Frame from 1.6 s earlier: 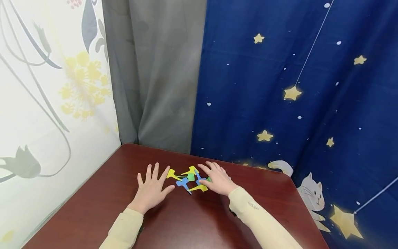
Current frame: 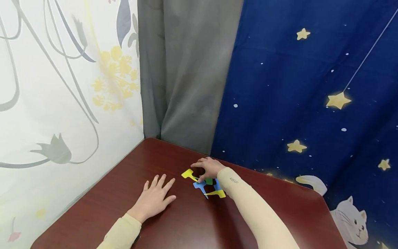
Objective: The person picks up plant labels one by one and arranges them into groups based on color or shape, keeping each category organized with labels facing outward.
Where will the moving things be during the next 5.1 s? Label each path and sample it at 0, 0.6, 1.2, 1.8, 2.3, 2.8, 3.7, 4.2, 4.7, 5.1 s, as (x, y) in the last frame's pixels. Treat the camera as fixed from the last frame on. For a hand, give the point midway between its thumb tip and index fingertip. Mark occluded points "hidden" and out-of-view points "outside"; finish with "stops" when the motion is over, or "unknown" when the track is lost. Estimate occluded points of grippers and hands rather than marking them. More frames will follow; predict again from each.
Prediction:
yellow T-shaped plant label: (190, 175) (190, 175) (191, 173) (193, 173) (194, 175) (191, 176) (174, 182) (162, 187) (155, 187) (153, 189)
right hand: (191, 174) (187, 176) (187, 174) (191, 169) (190, 172) (189, 174) (174, 181) (161, 185) (154, 188) (151, 189)

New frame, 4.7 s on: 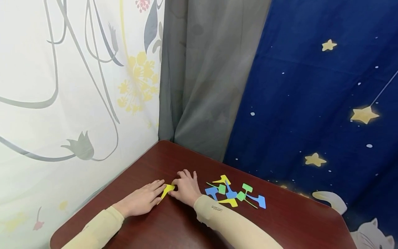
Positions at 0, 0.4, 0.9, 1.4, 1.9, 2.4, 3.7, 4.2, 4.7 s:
right hand: (166, 190) (164, 191) (164, 190) (177, 188) (197, 183) (209, 185) (227, 203) (229, 205) (232, 204)

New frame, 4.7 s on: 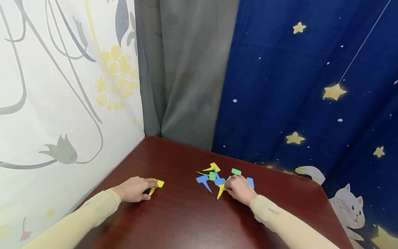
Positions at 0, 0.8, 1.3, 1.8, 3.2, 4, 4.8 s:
yellow T-shaped plant label: (221, 189) (225, 190) (225, 188) (226, 190) (224, 190) (203, 186) (180, 185)
right hand: (222, 190) (220, 187) (220, 191) (221, 192) (223, 190) (201, 185) (179, 183)

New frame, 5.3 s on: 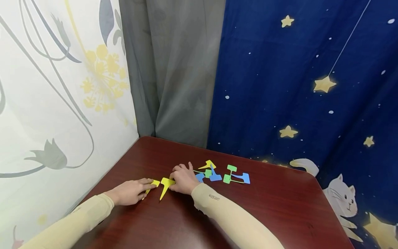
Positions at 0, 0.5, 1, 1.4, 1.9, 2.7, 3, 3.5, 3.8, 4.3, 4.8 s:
left hand: (147, 191) (147, 191) (147, 191) (148, 189) (154, 191) (160, 193) stops
right hand: (165, 184) (163, 187) (162, 188) (162, 188) (169, 180) (195, 167) (201, 165) (205, 164) (204, 164) (202, 167) (201, 167)

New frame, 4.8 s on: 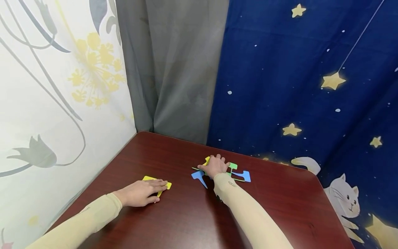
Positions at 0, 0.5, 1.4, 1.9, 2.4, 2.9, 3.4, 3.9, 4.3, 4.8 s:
yellow T-shaped plant label: (207, 160) (206, 160) (205, 163) (203, 165) (203, 164) (199, 168) (190, 178) (180, 184) (176, 190) (175, 192)
right hand: (201, 164) (200, 163) (203, 161) (203, 164) (202, 164) (198, 168) (189, 177) (180, 184) (176, 190) (175, 191)

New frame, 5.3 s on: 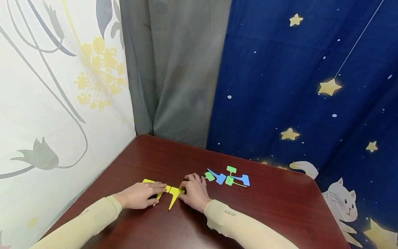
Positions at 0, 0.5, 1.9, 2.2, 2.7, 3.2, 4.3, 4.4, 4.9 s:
right hand: (175, 194) (177, 186) (197, 189) (196, 189) (196, 188) (197, 188) (201, 188) (201, 189) (202, 192)

